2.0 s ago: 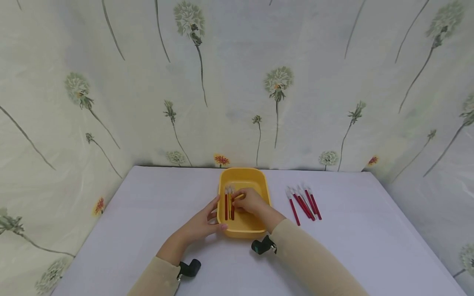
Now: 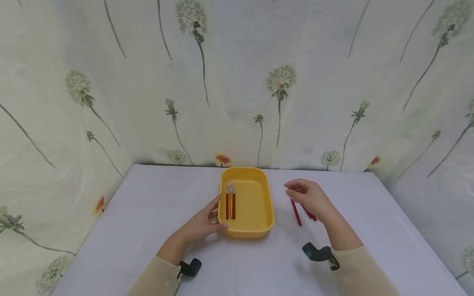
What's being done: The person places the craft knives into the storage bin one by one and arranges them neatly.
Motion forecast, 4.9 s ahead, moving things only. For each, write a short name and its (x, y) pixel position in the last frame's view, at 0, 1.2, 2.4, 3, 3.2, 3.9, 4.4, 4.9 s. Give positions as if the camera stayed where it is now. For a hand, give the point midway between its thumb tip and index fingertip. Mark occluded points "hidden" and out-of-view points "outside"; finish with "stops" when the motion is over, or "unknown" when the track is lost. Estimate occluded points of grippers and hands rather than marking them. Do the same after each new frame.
red craft knife with clear cap: (317, 204) (317, 204) (318, 205) (319, 205) (320, 205) (320, 200) (305, 190) (280, 189)
right hand: (292, 187) (320, 194) (320, 199) (322, 199) (323, 198) (324, 190) (309, 184) (287, 182)

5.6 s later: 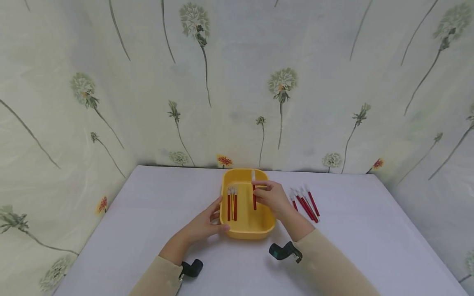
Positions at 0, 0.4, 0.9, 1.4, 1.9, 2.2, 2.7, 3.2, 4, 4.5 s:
red craft knife with clear cap: (254, 191) (245, 194) (242, 200) (242, 203) (238, 205) stops
right hand: (262, 186) (252, 189) (249, 194) (249, 197) (249, 198) (250, 197) (249, 195) (252, 191) (272, 188) (294, 188)

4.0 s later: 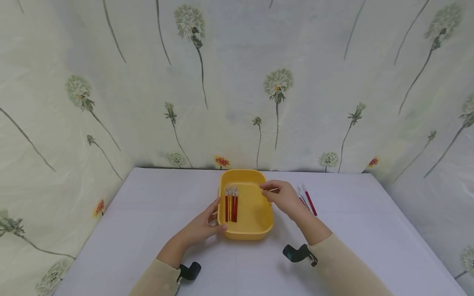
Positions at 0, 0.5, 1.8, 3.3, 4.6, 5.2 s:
red craft knife with clear cap: (310, 201) (310, 201) (310, 201) (314, 203) (303, 201) (284, 200)
right hand: (269, 188) (291, 187) (315, 197) (317, 199) (307, 195) (289, 194)

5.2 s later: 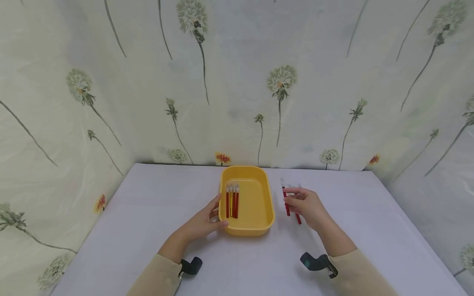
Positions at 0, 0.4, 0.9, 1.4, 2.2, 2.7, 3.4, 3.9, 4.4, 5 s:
red craft knife with clear cap: (286, 198) (272, 196) (260, 194) (248, 193) (243, 199) (243, 202) (242, 203) stops
right hand: (290, 191) (278, 191) (267, 190) (255, 190) (249, 195) (249, 198) (249, 199) (250, 199) (251, 190) (266, 182)

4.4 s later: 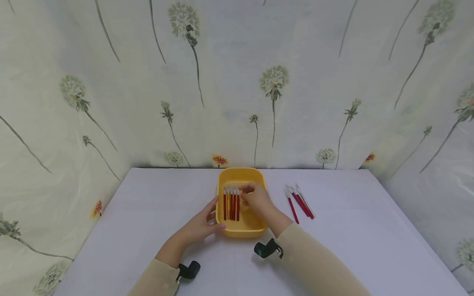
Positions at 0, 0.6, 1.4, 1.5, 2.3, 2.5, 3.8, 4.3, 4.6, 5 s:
right hand: (249, 191) (264, 182) (289, 183) (292, 185) (307, 191) (308, 195) (312, 199) (313, 197) (314, 195) (313, 191)

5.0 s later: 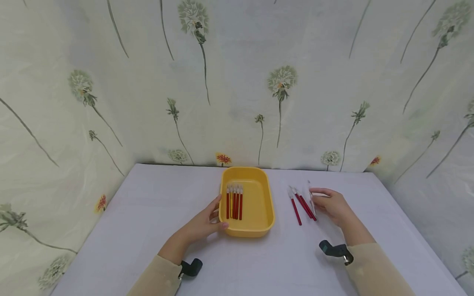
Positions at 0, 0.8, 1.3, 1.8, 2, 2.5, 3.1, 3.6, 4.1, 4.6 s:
silver craft knife with clear cap: (312, 199) (302, 195) (289, 193) (276, 193) (270, 192) (259, 191) (247, 195) (245, 200) stops
right hand: (317, 192) (306, 188) (294, 186) (282, 187) (277, 186) (266, 185) (253, 191) (253, 195) stops

